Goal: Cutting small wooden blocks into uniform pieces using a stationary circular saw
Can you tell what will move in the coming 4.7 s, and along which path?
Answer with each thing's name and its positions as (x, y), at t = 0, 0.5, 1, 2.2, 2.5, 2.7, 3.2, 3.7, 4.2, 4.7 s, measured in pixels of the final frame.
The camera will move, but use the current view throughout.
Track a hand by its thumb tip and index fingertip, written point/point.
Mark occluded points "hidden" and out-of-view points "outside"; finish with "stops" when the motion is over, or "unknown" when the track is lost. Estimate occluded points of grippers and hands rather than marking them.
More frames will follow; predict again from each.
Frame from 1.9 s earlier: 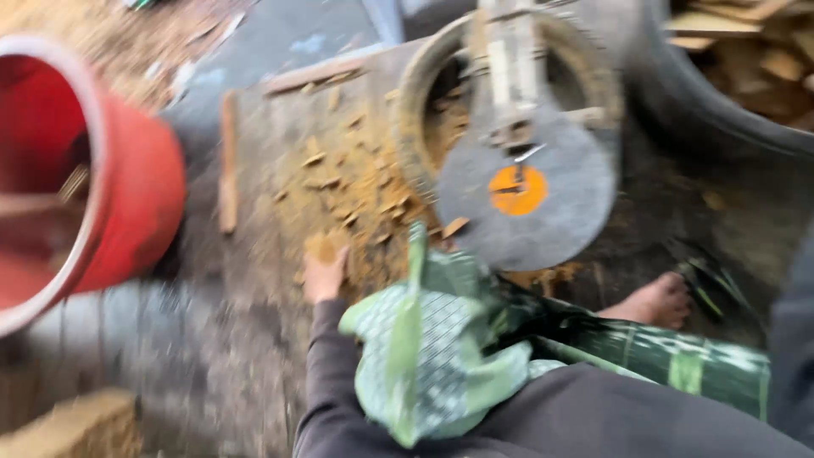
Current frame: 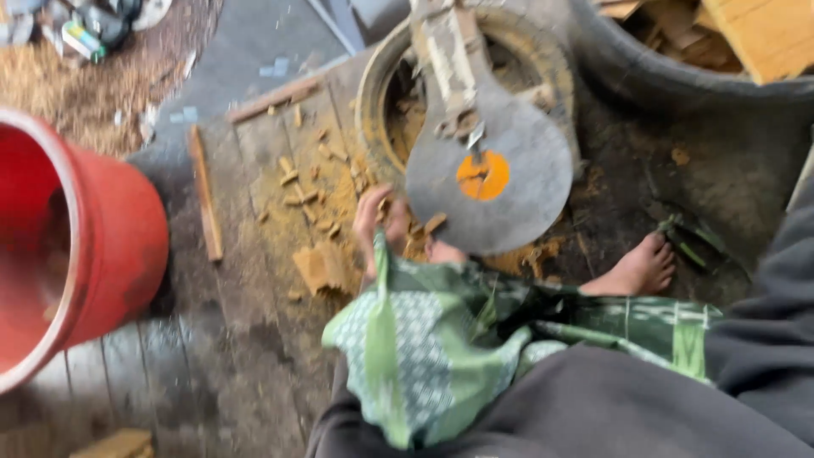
wooden block with dark lines: hidden (491, 220) (476, 216) (473, 211) (473, 211) (473, 210) (475, 209) (476, 207) (483, 201) (495, 187)
left hand: (390, 205)/(382, 193) (469, 225)/(462, 204) (441, 208)/(435, 187) (456, 214)/(456, 191) (455, 213)/(454, 191) (455, 213)/(455, 190) (456, 212)/(455, 191) (458, 213)/(456, 193) (461, 216)/(459, 196) (486, 220)/(471, 167)

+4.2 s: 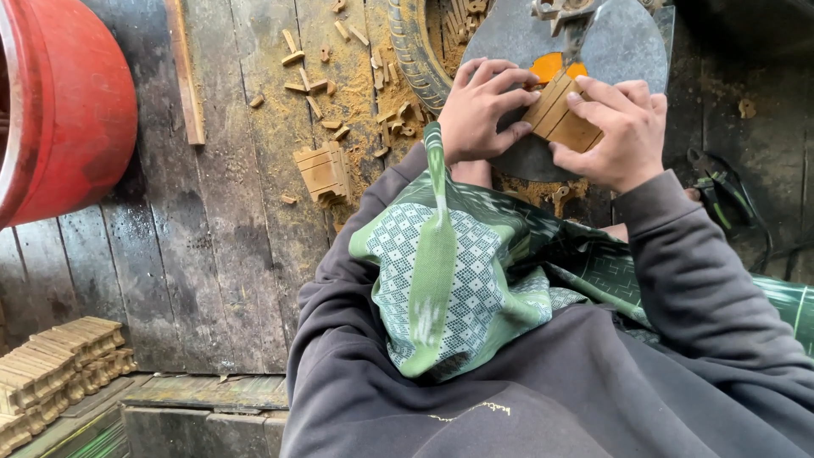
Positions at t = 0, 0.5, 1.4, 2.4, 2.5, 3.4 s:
wooden block with dark lines: (563, 112) (581, 98) (580, 91) (579, 82) (579, 82) (578, 72)
left hand: (532, 127)/(536, 102) (555, 139)/(555, 68) (562, 131)/(555, 56) (559, 119)/(552, 49) stops
right hand: (554, 145)/(569, 104) (568, 133)/(577, 87) (564, 124)/(575, 77) (565, 114)/(577, 70) (565, 114)/(577, 69) (566, 107)/(579, 61)

